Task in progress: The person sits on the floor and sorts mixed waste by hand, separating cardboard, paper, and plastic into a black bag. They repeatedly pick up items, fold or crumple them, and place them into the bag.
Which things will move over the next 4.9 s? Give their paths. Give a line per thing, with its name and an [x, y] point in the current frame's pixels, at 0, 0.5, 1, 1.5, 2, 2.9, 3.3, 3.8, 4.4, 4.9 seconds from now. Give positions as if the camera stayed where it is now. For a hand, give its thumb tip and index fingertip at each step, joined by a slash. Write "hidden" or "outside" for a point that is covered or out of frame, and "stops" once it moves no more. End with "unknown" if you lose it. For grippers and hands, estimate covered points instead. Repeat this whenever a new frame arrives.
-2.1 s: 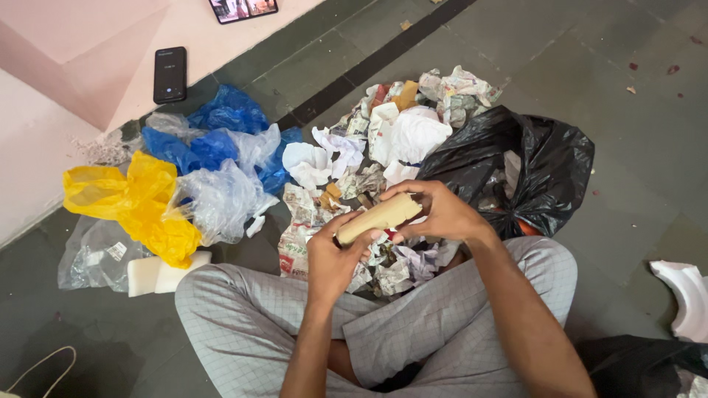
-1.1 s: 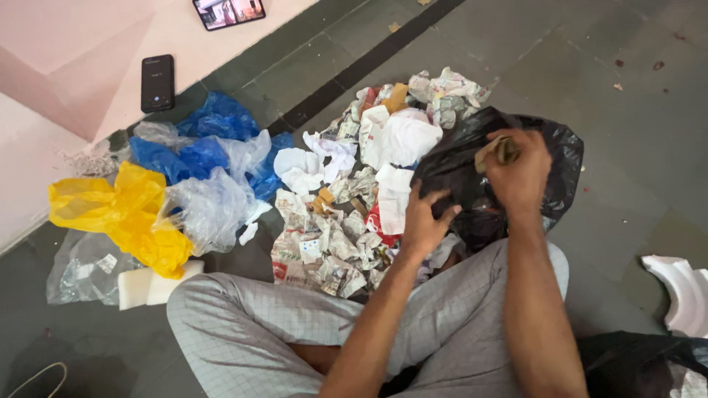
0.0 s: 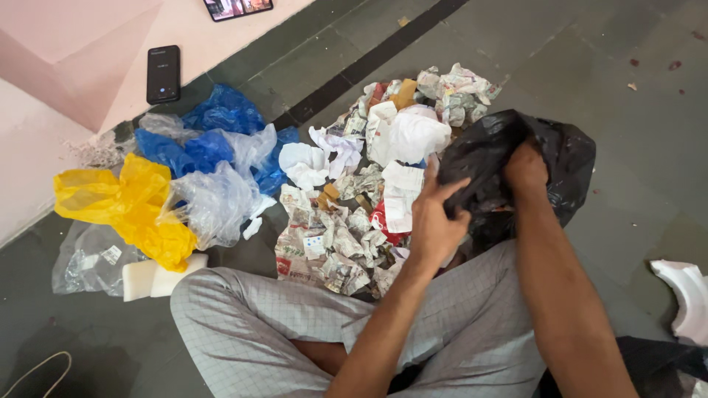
folded brown cardboard piece: hidden hidden [550, 157] hidden hidden [519, 172] stops
black garbage bag: [514, 171] [518, 184] [531, 171] [519, 178] [511, 180] [508, 186] stops
white paper with red print: [399, 198] [399, 198] [399, 198] [399, 198] [399, 198] [399, 198] [382, 237] [371, 249] [342, 240] [376, 247]
left hand: [460, 211]/[465, 178] [453, 211]/[453, 172] [476, 217]/[475, 151] [454, 217]/[457, 153] [446, 229]/[444, 195] [453, 309]/[441, 288] [442, 297]/[435, 280] [383, 253]/[345, 228] [343, 221]/[332, 216] [398, 221]/[386, 213]
right hand: [511, 156]/[528, 139] [531, 178]/[543, 176] [495, 169]/[507, 168] [515, 168]/[527, 168] [507, 167]/[515, 163] [419, 200]/[391, 170] [400, 210]/[384, 182] [397, 213]/[385, 202] [356, 247]/[363, 209] [398, 202]/[356, 203]

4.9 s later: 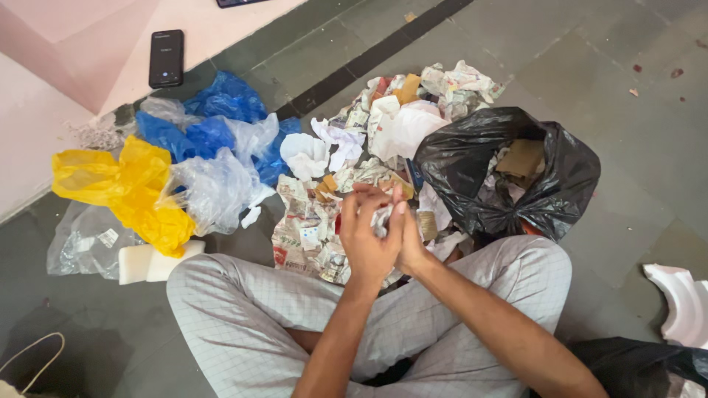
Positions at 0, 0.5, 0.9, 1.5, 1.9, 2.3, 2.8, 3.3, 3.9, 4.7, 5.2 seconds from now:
white paper with red print: [382, 219] hidden hidden hidden hidden hidden [488, 152] [497, 161] [508, 157] [501, 158] [501, 158]
left hand: [399, 207]/[388, 199] [411, 207]/[402, 197] [418, 203]/[410, 204] [432, 218]/[420, 207] [440, 210]/[429, 206] [460, 196]/[446, 194] [440, 169]/[427, 155] [443, 189]/[440, 156] [453, 206]/[464, 154] [432, 299]/[426, 282] [421, 286]/[417, 279]
right hand: [400, 189]/[358, 189] [415, 177]/[369, 184] [425, 175]/[373, 179] [443, 170]/[387, 186] [427, 171]/[403, 185] [449, 161]/[431, 176] [535, 120]/[488, 125] [552, 139]/[544, 134] [503, 176]/[497, 160] [379, 216]/[379, 198] [403, 185]/[416, 151]

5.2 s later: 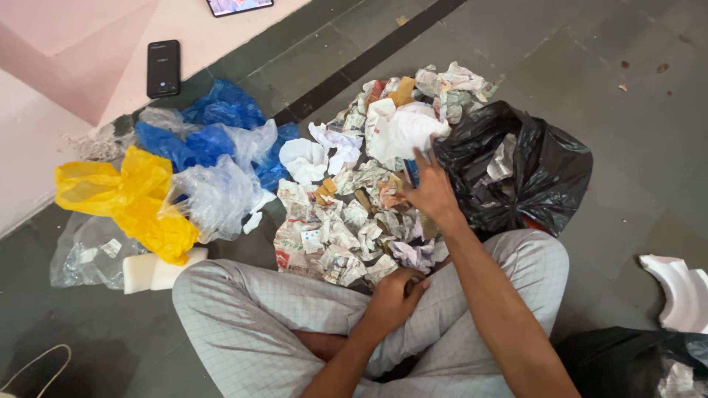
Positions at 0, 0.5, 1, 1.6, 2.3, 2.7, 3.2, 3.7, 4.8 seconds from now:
white tissue paper: [409, 132] [393, 164] [347, 214] [354, 219] [370, 198] [393, 175] [490, 165] [480, 180] [478, 178]
left hand: [426, 283]/[422, 277] [417, 278]/[419, 271] [350, 232]/[344, 218] [341, 227]/[346, 220] [369, 203]/[334, 180] [390, 188]/[380, 173] [455, 214]/[442, 186] [448, 201]/[444, 169] [367, 247]/[353, 216]
right hand: [405, 185]/[416, 151] [408, 170]/[406, 163] [357, 237]/[345, 208] [375, 224]/[355, 220] [386, 204]/[366, 187] [406, 185]/[391, 164] [487, 161]/[494, 150] [485, 194]/[484, 176] [464, 152]/[458, 151]

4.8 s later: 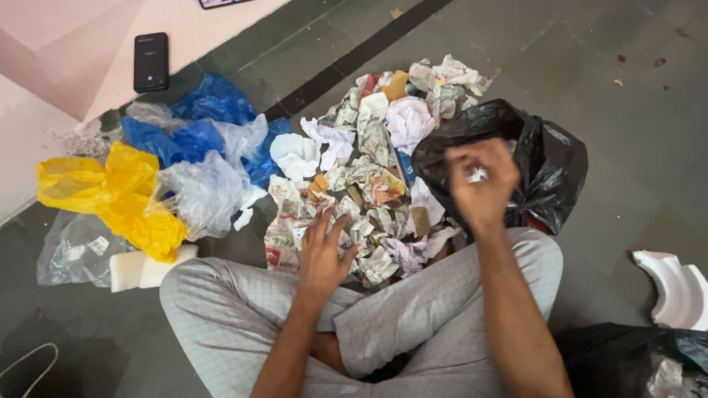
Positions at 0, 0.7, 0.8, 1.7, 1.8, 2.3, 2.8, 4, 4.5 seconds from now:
newspaper scrap with yellow print: [362, 228] [362, 228] [362, 228] [362, 236] [364, 228] [346, 223] [354, 208] [386, 206] [374, 203]
left hand: [360, 246]/[346, 215] [369, 254]/[353, 227] [369, 254]/[354, 228] [356, 236]/[354, 222] [348, 231]/[349, 215] [326, 224]/[322, 207] [330, 211]/[326, 205] [358, 206]/[339, 177] [362, 221]/[336, 178]
right hand: [458, 150]/[451, 150] [407, 207]/[405, 181] [411, 204]/[409, 189] [410, 191]/[410, 168] [400, 193]/[400, 172] [362, 229]/[354, 201] [379, 199]/[376, 179] [410, 171]/[428, 170] [413, 179]/[400, 158]

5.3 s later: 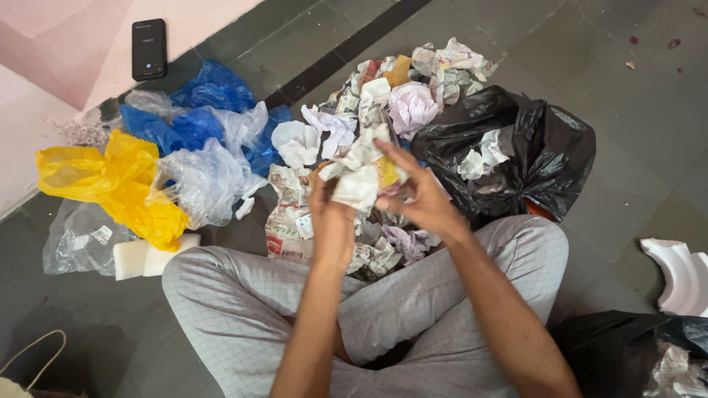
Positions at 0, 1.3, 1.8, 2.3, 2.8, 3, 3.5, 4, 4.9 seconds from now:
newspaper scrap with yellow print: [363, 171] [407, 171] [417, 181] [510, 139] [489, 147] [495, 158] hidden hidden hidden
left hand: [350, 180]/[343, 159] [395, 190]/[374, 160] [414, 194]/[407, 183] [445, 195]/[439, 165] [464, 176]/[457, 158] [453, 185]/[449, 166] [465, 201]/[470, 154] [465, 201]/[482, 162] [393, 245]/[395, 236]
right hand: [377, 204]/[380, 145] [409, 150]/[404, 144] [405, 159]/[401, 168] [530, 119]/[504, 131] [488, 176]/[492, 152] [502, 182]/[496, 168] [505, 184]/[513, 173] [494, 190]/[516, 162] [420, 184]/[427, 181]

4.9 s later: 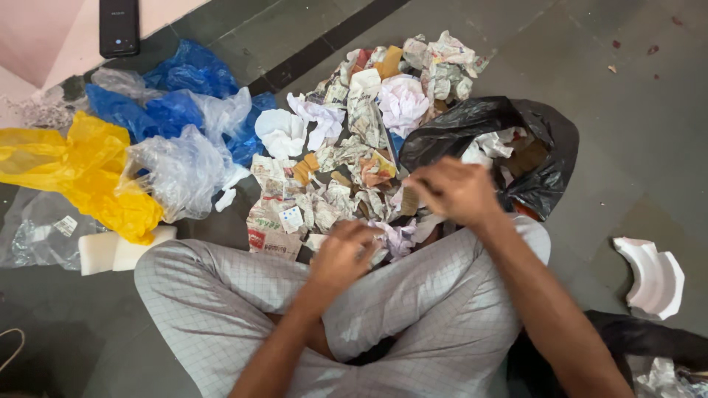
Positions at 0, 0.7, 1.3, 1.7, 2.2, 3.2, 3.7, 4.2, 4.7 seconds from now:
crumpled newspaper sheet: [333, 205] [336, 217] [330, 188] [354, 181] [363, 203] [360, 185] [375, 158] [362, 194] [341, 172]
left hand: [380, 243]/[383, 234] [323, 216]/[321, 200] [298, 203]/[299, 194] [301, 199]/[302, 193] [307, 205]/[316, 201] [288, 199]/[294, 203] [338, 215]/[331, 207] [362, 193]/[353, 167] [330, 162]/[304, 153]
right hand: [411, 182]/[417, 180] [351, 230]/[348, 208] [372, 194]/[366, 181] [403, 163]/[395, 152] [412, 156]/[405, 133] [445, 134]/[448, 121] [429, 144]/[437, 130] [379, 184]/[368, 173] [361, 205]/[355, 172]

